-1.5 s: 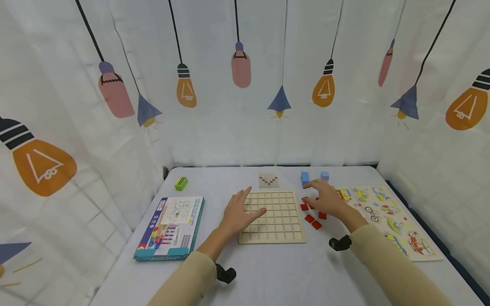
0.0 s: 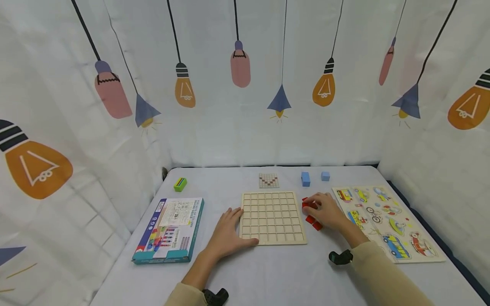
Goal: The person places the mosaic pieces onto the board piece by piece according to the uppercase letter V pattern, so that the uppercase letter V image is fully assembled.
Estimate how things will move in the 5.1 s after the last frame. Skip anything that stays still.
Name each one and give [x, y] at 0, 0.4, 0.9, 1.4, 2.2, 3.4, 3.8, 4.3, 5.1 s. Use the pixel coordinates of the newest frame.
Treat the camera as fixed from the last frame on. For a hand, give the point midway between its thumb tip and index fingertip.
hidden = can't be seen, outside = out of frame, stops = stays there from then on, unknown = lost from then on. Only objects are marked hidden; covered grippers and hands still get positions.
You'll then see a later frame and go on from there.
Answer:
red square mosaic tile: [305, 205] [299, 207] [288, 214] [277, 222] [271, 227] stops
right hand: [297, 208] [291, 211] [278, 219] [267, 226] [262, 231] [284, 218] [297, 217] [302, 220] [302, 221]

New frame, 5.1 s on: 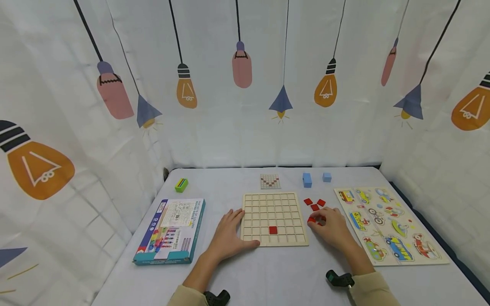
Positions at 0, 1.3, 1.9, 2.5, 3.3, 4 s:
red square mosaic tile: [312, 220] [294, 218] [282, 221] [274, 224] [266, 221] [264, 221]
right hand: [303, 223] [285, 222] [272, 225] [264, 228] [256, 226] [254, 225]

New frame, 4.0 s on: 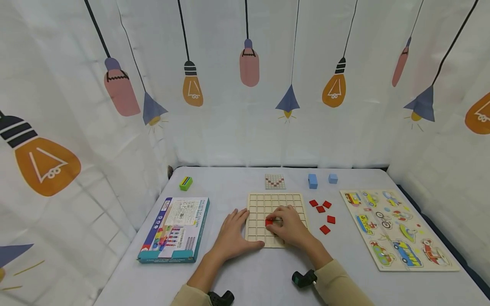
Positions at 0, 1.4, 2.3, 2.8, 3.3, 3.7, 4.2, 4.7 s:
red square mosaic tile: [325, 229] [325, 229] [325, 229] [325, 229] [327, 230] [327, 230] [323, 228] [314, 224]
right hand: [259, 226] [285, 226] [304, 227] [311, 231] [316, 235] [316, 234] [313, 232] [304, 228]

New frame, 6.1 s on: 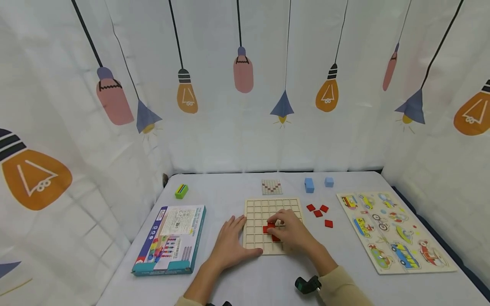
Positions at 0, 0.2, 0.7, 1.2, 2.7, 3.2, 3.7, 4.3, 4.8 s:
red square mosaic tile: [271, 225] [267, 224] [259, 220] stops
right hand: [260, 229] [256, 228] [249, 224] [247, 224] [267, 221] [282, 215] [295, 212] [302, 209] [301, 211]

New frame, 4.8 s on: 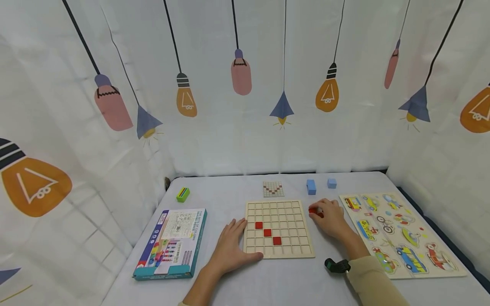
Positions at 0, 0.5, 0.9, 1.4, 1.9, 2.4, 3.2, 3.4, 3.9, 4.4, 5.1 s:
red square mosaic tile: [312, 210] [307, 210] [301, 212] [289, 217] [277, 218] [266, 218] [254, 216] [253, 216] stops
right hand: [303, 213] [297, 214] [290, 217] [278, 221] [266, 222] [254, 223] [243, 220] [242, 219] [240, 220] [241, 219] [253, 225]

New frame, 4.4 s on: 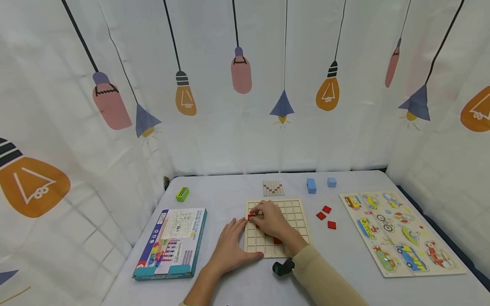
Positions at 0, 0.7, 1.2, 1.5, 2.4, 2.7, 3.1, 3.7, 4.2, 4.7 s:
red square mosaic tile: [332, 225] [332, 225] [332, 225] [332, 225] [332, 225] [332, 225] [332, 225] [332, 225] [330, 225] [319, 221]
right hand: [242, 219] [254, 225] [267, 227] [275, 228] [309, 224] [316, 225] [321, 227] [322, 228] [321, 228] [310, 224]

